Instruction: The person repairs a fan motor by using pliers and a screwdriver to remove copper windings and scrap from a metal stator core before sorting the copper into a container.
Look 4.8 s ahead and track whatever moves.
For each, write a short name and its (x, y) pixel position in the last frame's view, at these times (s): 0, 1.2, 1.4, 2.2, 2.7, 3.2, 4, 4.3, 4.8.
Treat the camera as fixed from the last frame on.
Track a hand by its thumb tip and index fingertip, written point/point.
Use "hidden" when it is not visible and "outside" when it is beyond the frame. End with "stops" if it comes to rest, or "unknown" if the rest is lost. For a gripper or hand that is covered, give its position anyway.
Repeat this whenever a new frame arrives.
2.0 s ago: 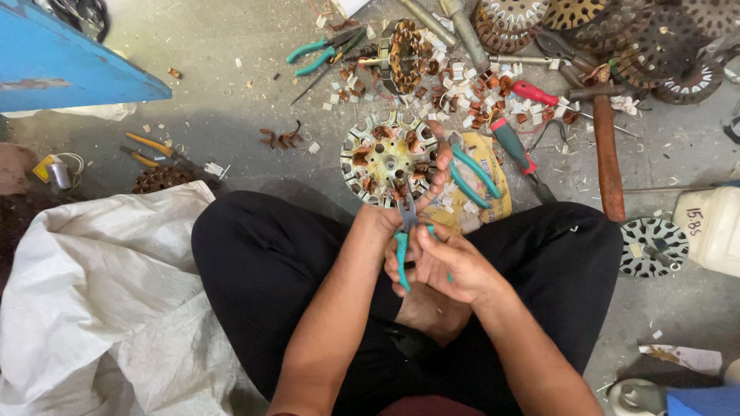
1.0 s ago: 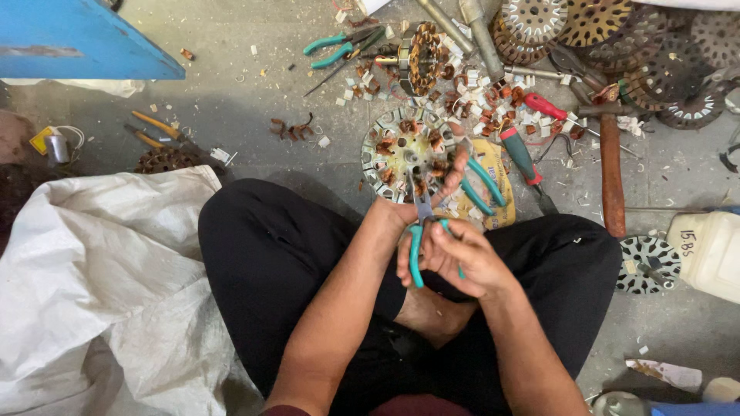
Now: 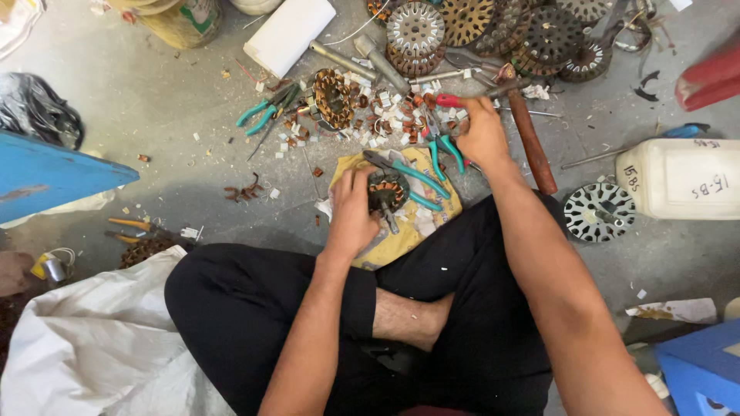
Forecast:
stator core with copper windings: (386, 191) (364, 190) (369, 187) (374, 188) (373, 190) (378, 184) (377, 184) (377, 186) (386, 180)
red-handled screwdriver: (465, 104) (482, 102) (471, 131) (446, 141) (416, 131) (397, 199) (477, 164) (493, 145) (434, 118)
left hand: (372, 215)/(372, 170) (371, 187)/(360, 181) (372, 186)/(362, 180) (377, 186)/(369, 179) (378, 187)/(370, 181) (375, 179)/(369, 168) (364, 175)/(372, 167) (383, 180)/(379, 169) (380, 175)/(377, 171)
right hand: (468, 125)/(459, 102) (480, 106)/(503, 87) (494, 122)/(530, 107) (452, 147)/(486, 144) (427, 139)/(455, 126) (391, 200)/(405, 188) (476, 165)/(489, 159) (495, 140)/(501, 143) (421, 125)/(436, 122)

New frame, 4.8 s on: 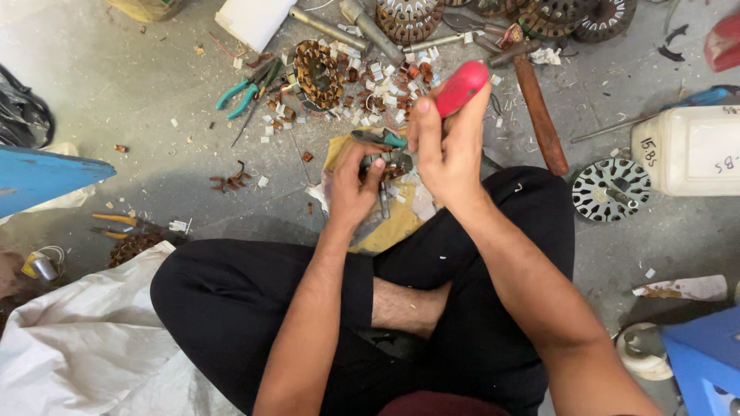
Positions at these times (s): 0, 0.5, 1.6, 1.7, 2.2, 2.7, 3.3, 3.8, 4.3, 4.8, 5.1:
red-handled screwdriver: (441, 104) (438, 177) (462, 108) (414, 186) (516, 132) (474, 163) (430, 168) (479, 177) (495, 159) (429, 189) (448, 107)
right hand: (425, 104)/(441, 100) (410, 171)/(427, 160) (448, 106)/(455, 105) (396, 180)/(400, 176) (500, 125)/(509, 122) (456, 162)/(475, 149) (403, 173)/(418, 163) (456, 176)/(477, 164) (477, 160)/(496, 145) (403, 182)/(414, 179) (421, 127)/(431, 122)

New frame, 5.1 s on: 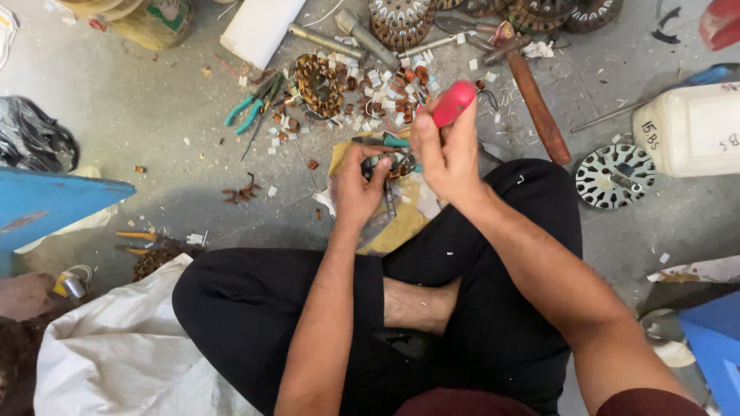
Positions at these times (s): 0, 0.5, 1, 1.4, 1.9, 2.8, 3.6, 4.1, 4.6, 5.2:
stator core with copper windings: (391, 165) (388, 169) (387, 171) (384, 171) (388, 171) (387, 176) (390, 169) (390, 175) stops
red-handled screwdriver: (441, 117) (481, 191) (506, 142) (496, 135) (494, 142) (428, 202) (496, 141) (491, 112) (430, 196) (426, 219)
left hand: (387, 162)/(378, 160) (371, 156)/(374, 151) (386, 159)/(369, 158) (392, 168)/(377, 149) (391, 162)/(386, 147) (387, 168)/(384, 164) (383, 160)/(373, 159) (386, 169)/(378, 168) (392, 169)/(384, 167) (381, 164)/(372, 165)
right hand: (416, 137)/(425, 132) (460, 193)/(484, 178) (490, 143)/(503, 134) (481, 135)/(490, 130) (480, 144)/(492, 135) (406, 198)/(420, 189) (480, 142)/(493, 130) (481, 108)/(485, 109) (410, 196)/(425, 185) (404, 216)/(420, 203)

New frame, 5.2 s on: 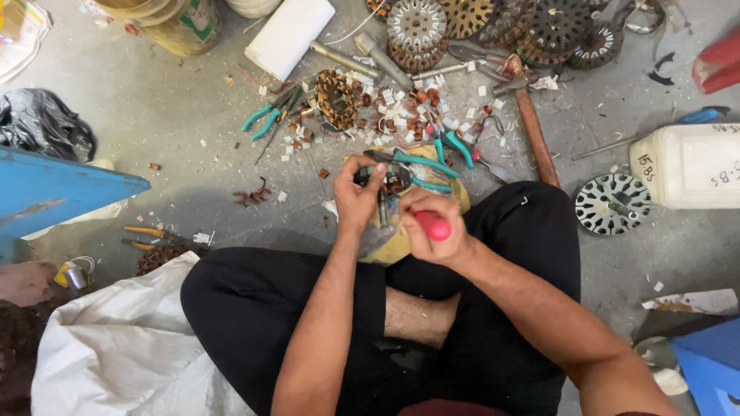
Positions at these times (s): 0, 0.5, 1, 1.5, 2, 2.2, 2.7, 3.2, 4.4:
red-handled screwdriver: (424, 218) (493, 164) (415, 200) (500, 159) (474, 176) (433, 222) (503, 164) (502, 129) (477, 169)
left hand: (382, 166)/(374, 167) (379, 168)/(384, 168) (392, 167)/(387, 165) (400, 176)/(395, 171) (399, 173)/(394, 168) (395, 171)/(391, 168) (379, 172)/(394, 165) (397, 172)/(391, 169) (387, 168)/(388, 161)
right hand: (403, 215)/(419, 203) (475, 162)/(493, 152) (399, 194)/(416, 183) (484, 157)/(498, 153) (458, 173)/(471, 166) (413, 214)/(431, 203) (487, 165)/(503, 154) (490, 126)/(497, 125) (459, 167)/(473, 159)

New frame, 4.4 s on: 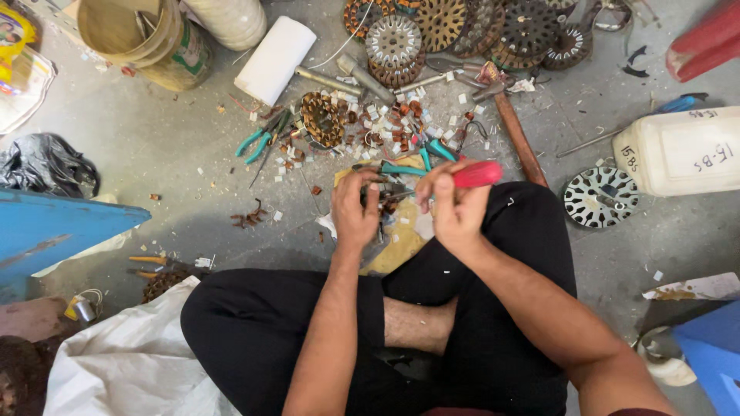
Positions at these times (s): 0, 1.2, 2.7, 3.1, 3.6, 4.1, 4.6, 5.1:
red-handled screwdriver: (454, 179) (438, 161) (432, 168) (406, 207) (408, 246) (496, 155) (484, 158) (463, 159)
left hand: (373, 184)/(374, 178) (379, 185)/(372, 183) (388, 189)/(383, 188) (385, 185)/(381, 185) (377, 180)/(378, 178) (387, 183)/(383, 180) stops
right hand: (437, 179)/(449, 170) (426, 160)/(435, 156) (428, 163)/(441, 154) (388, 203)/(405, 191) (387, 240)/(400, 228) (488, 149)/(496, 148) (480, 153)/(489, 153) (467, 154)/(475, 148)

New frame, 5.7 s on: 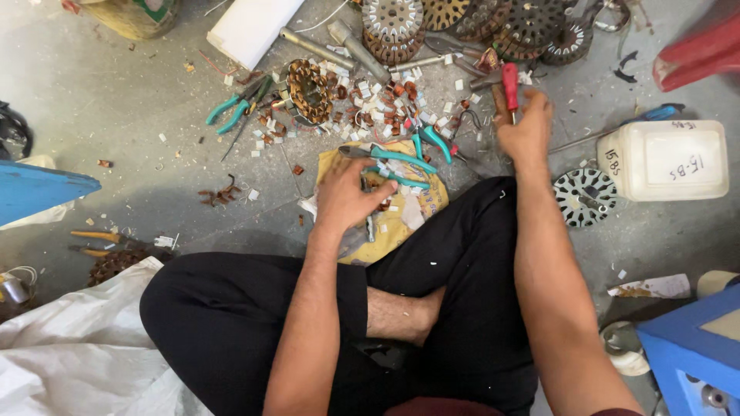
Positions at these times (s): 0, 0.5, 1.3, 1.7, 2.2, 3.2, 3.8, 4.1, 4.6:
stator core with copper windings: (372, 180) (378, 203) (330, 180) (315, 163) (311, 155) (326, 149) (338, 158) (349, 156) (340, 176)
small teal-handled pliers: (422, 133) (420, 135) (411, 150) (402, 155) (292, 227) (349, 216) (371, 209) (369, 213) (377, 239)
red-handled screwdriver: (512, 102) (467, 122) stops
left hand: (398, 185)/(372, 160) (390, 228)/(372, 175) (292, 157)/(329, 131) (272, 153)/(298, 135) (283, 150)/(287, 127) (350, 151)/(307, 115) (347, 162)/(329, 102) (336, 145)/(318, 123) (359, 194)/(354, 126)
right hand: (501, 115)/(529, 90) (441, 138)/(451, 127) (449, 123)/(448, 122) (452, 133)/(461, 128) (368, 206)/(376, 200) (371, 197)/(381, 192) (388, 201)/(405, 201) (379, 209)/(389, 206) (389, 230)/(402, 228)

